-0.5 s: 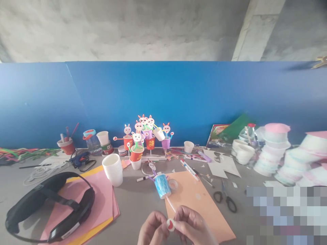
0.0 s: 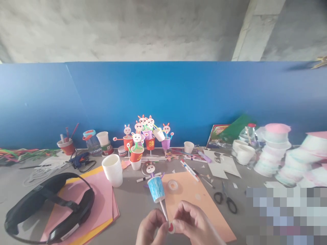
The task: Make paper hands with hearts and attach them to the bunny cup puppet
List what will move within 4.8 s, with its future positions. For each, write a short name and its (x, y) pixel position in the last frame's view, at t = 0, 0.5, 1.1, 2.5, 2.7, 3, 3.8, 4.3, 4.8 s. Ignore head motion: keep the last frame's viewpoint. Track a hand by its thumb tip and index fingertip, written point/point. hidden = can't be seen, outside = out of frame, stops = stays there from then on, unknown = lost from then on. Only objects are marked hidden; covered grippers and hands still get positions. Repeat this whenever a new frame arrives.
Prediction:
small white paper hand with red heart: (171, 227) (171, 215) (162, 180) hidden hidden (160, 174) stops
blue cup bunny puppet with purple arms: (161, 187) (161, 188) (161, 187) (169, 183) (168, 185) (167, 189) (166, 189) (169, 191) (169, 192)
right hand: (173, 222)/(178, 224) (173, 212)/(179, 217) (165, 178)/(166, 184) unknown

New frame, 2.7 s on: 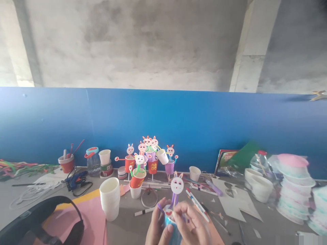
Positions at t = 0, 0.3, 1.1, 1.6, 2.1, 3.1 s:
blue cup bunny puppet with purple arms: (172, 225) (172, 231) (171, 231) (173, 234) (174, 236) (174, 238)
left hand: (167, 226)/(165, 201) (169, 229)/(165, 202) (171, 233)/(167, 204) (169, 232)/(166, 206) (169, 234)/(170, 205) (169, 237)/(168, 208)

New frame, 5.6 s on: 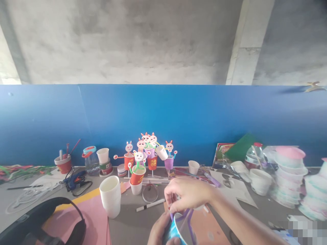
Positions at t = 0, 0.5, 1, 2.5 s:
right hand: (172, 212)/(171, 211) (171, 202)/(173, 204) (171, 203)/(173, 210) (171, 200)/(172, 207)

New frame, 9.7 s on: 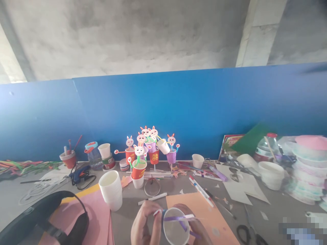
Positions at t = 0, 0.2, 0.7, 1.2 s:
small white paper hand with red heart: (157, 212) (157, 207) (157, 205) (155, 204)
left hand: (157, 212)/(160, 216) (158, 209)/(161, 211) (160, 205)/(161, 209) (157, 204)/(160, 209)

